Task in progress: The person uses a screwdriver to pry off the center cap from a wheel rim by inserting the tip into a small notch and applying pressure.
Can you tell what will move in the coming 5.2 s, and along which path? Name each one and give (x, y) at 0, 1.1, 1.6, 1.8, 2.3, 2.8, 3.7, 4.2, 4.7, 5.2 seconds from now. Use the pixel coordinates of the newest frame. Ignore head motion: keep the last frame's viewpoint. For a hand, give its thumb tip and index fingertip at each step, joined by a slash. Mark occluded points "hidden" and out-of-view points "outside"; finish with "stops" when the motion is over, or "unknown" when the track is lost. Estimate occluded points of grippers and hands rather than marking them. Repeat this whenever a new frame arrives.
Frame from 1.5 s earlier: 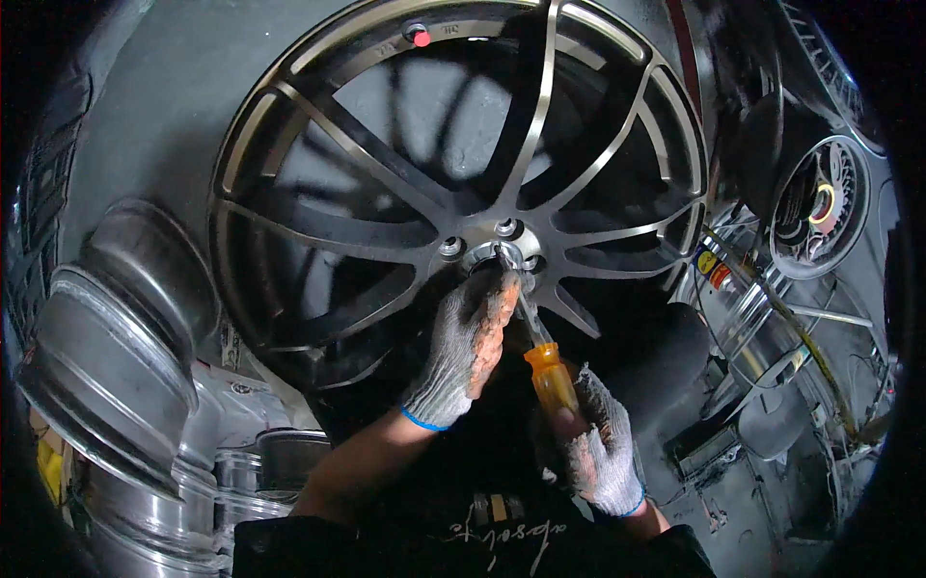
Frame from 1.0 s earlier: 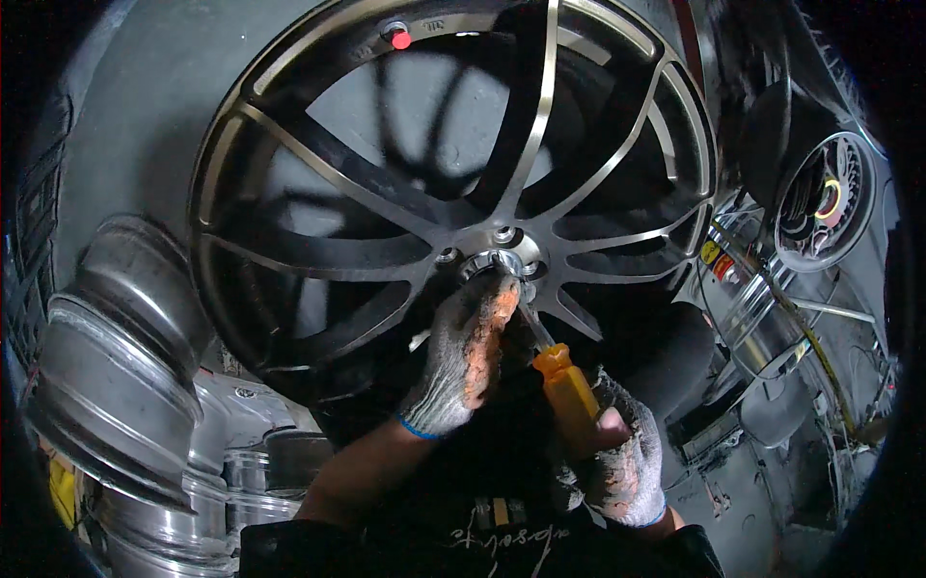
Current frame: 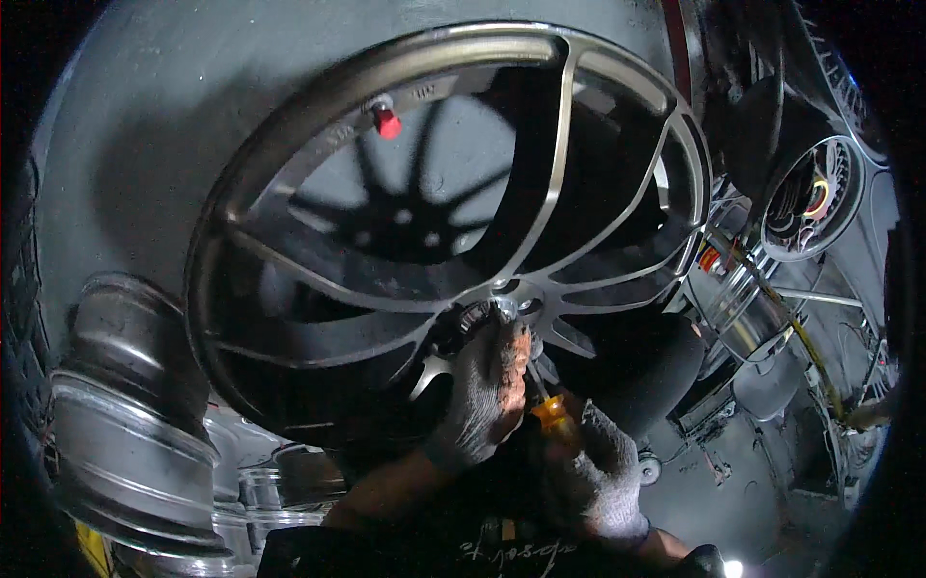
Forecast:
orange-handled screwdriver: (548, 409) (544, 420) (548, 418) (538, 416) (543, 425) (543, 422) (550, 425) (464, 469) (427, 482) (447, 444)
left hand: (494, 354)/(511, 324) (502, 355)/(521, 368) (492, 338)/(511, 330) (488, 346)/(504, 327) (490, 355)/(524, 368) (514, 366)/(526, 377) (497, 308)/(529, 309) (419, 486)/(421, 469) (353, 490)/(338, 466) (245, 384)/(243, 375)
right hand: (544, 456)/(557, 400) (551, 472)/(561, 399) (566, 447)/(555, 416) (532, 454)/(532, 408) (537, 460)/(544, 417) (540, 461)/(545, 404) (549, 452)/(554, 415) (473, 480)/(470, 473) (442, 489)/(442, 486) (455, 457)/(458, 444)

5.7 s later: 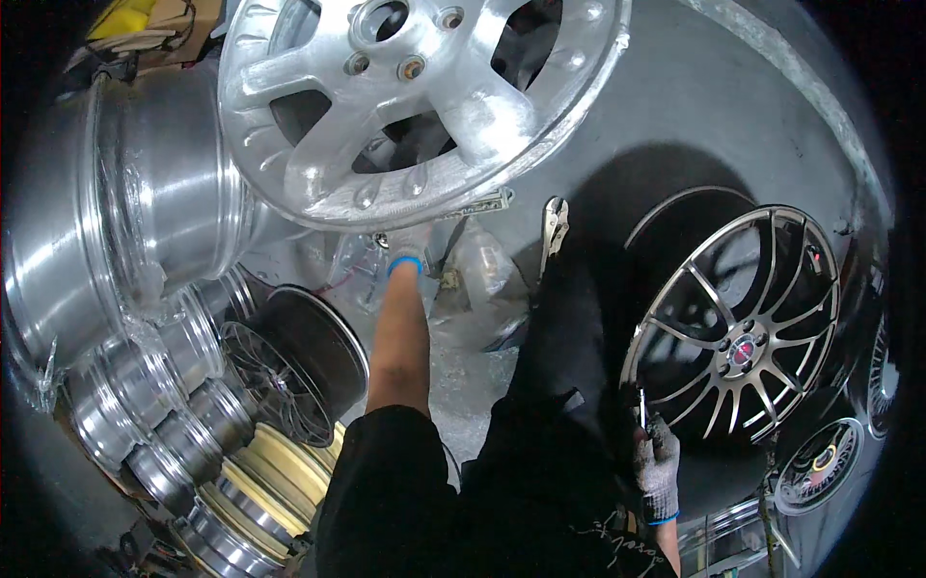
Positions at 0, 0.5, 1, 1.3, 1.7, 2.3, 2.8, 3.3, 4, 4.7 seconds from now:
orange-handled screwdriver: (642, 416) (641, 416) (642, 416) (650, 416) (634, 442) (641, 483) (649, 493) (672, 483) (696, 452) (686, 441)
left hand: (429, 210)/(420, 205) (429, 208)/(411, 205) (430, 218)/(421, 218) (418, 217)/(407, 220) (591, 397)/(597, 380) (620, 489)/(636, 481) (635, 503)/(660, 483) (706, 466)/(708, 447) (747, 419)/(754, 400) (703, 420)/(711, 407)
right hand: (644, 430)/(641, 433) (640, 431)/(637, 429) (640, 430)/(636, 430) (647, 432)/(645, 429) (634, 465)/(641, 464) (638, 505)/(651, 501) (646, 509)/(654, 511) (660, 497)/(669, 474) (701, 470)/(691, 435) (684, 444)/(679, 431)

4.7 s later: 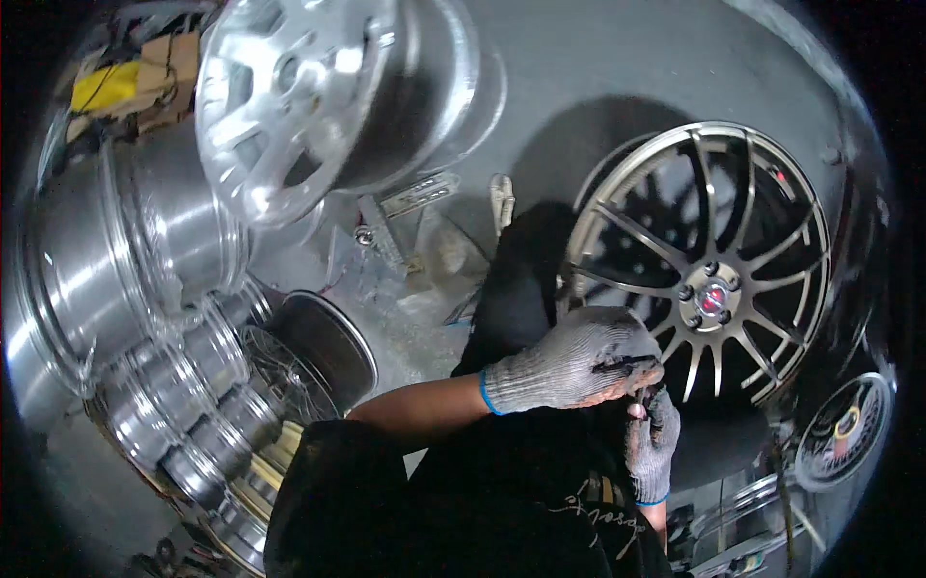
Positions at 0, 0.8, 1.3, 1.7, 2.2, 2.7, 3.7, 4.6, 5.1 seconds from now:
orange-handled screwdriver: (641, 400) (615, 386) (608, 384) (619, 385) (580, 378) (593, 402) (648, 394) (696, 372) (724, 359)
left hand: (642, 372)/(652, 357) (406, 208)/(395, 204) (432, 204)/(412, 204) (412, 200)/(391, 197) (517, 338)/(531, 329) (552, 398)/(566, 374) (657, 340)/(677, 325) (688, 311)/(702, 319) (705, 320)/(708, 323)
right hand: (636, 402)/(633, 389) (608, 395)/(611, 400) (602, 395)/(605, 400) (613, 393)/(615, 403) (588, 398)/(589, 399) (602, 424)/(609, 425) (652, 392)/(636, 377) (687, 397)/(706, 368) (723, 385)/(729, 360)

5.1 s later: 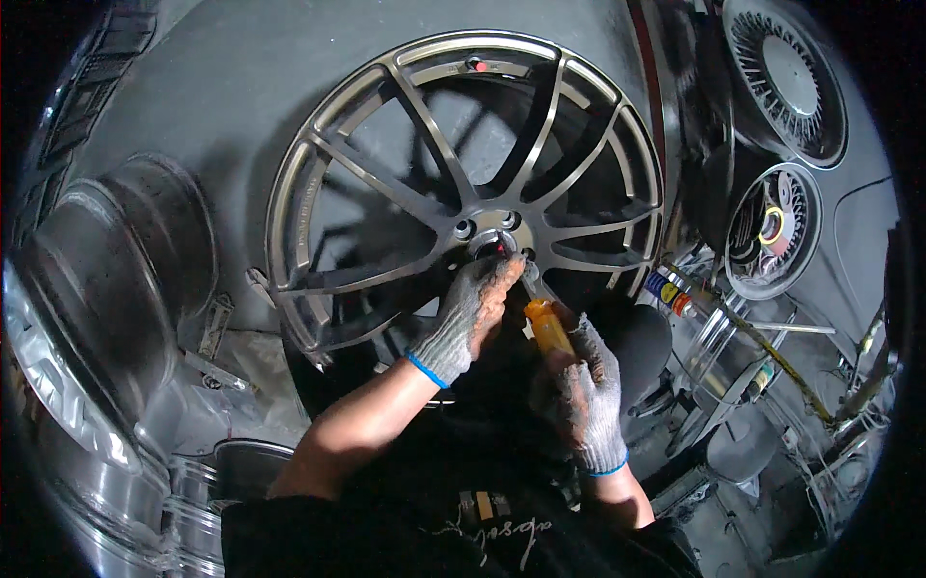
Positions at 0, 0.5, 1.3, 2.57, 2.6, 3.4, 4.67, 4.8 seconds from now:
orange-handled screwdriver: (543, 318) (559, 290) (548, 305) (550, 315) (549, 313) (543, 324) (537, 313) (545, 301)
left hand: (510, 270)/(521, 264) (514, 258)/(527, 254) (512, 287)/(517, 282) (509, 289)/(525, 308) (510, 289)/(524, 309) (483, 299)/(518, 309) (503, 277)/(525, 300) (500, 244)/(525, 252)
right hand: (554, 352)/(554, 309) (611, 287)/(578, 298) (575, 330)/(554, 302) (558, 356)/(560, 308) (557, 356)/(560, 304) (534, 350)/(556, 327) (547, 359)/(552, 305) (555, 351)/(557, 291)

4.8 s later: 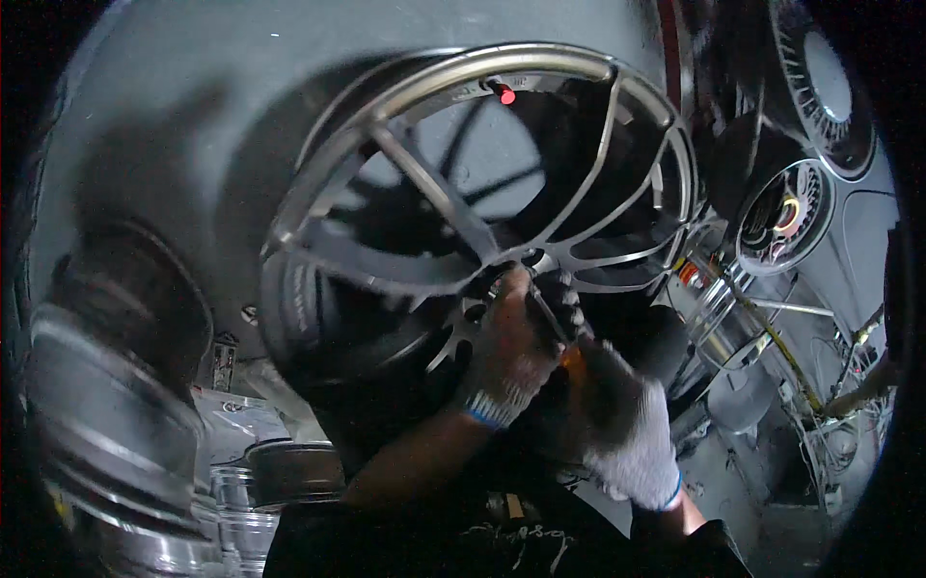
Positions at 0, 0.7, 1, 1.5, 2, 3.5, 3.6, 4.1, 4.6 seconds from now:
orange-handled screwdriver: (572, 354) (496, 464) (468, 473) (451, 457) (468, 433) (475, 419) (473, 422) (454, 459) (455, 464)
left hand: (516, 266)/(544, 277) (492, 472)/(489, 451) (448, 498)/(446, 489) (241, 396)/(237, 388) (228, 356)/(221, 355) (228, 354)/(228, 355) (226, 367)/(221, 367) (431, 481)/(430, 474) (437, 494)/(435, 477)
right hand: (581, 406)/(584, 342) (494, 469)/(484, 463) (474, 483)/(469, 478) (451, 463)/(459, 456) (465, 444)/(470, 431) (471, 427)/(477, 418) (471, 431)/(476, 422) (451, 463)/(453, 455) (465, 469)/(463, 465)

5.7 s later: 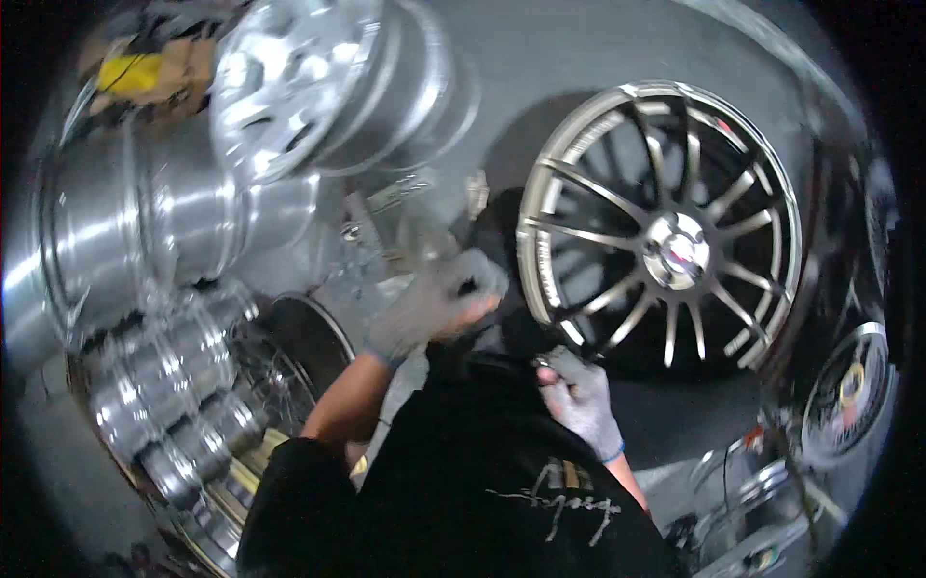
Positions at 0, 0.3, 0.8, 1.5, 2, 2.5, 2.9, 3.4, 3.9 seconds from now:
orange-handled screwdriver: (543, 366) (565, 366) (562, 367) (554, 362) (540, 366) (587, 365) (616, 364) (645, 362) (675, 334)
left hand: (485, 298)/(481, 289) (380, 208)/(377, 205) (383, 215)/(377, 217) (385, 199)/(379, 195) (499, 363)/(525, 338) (538, 398)/(565, 373) (593, 385)/(607, 357) (666, 277)/(669, 277) (673, 270)/(676, 268)
right hand: (545, 376)/(548, 375) (567, 371)/(564, 381) (559, 369)/(562, 375) (552, 370)/(552, 374) (530, 369)/(545, 378) (556, 406)/(564, 405) (585, 399)/(591, 378) (625, 394)/(649, 361) (667, 359)/(684, 340)

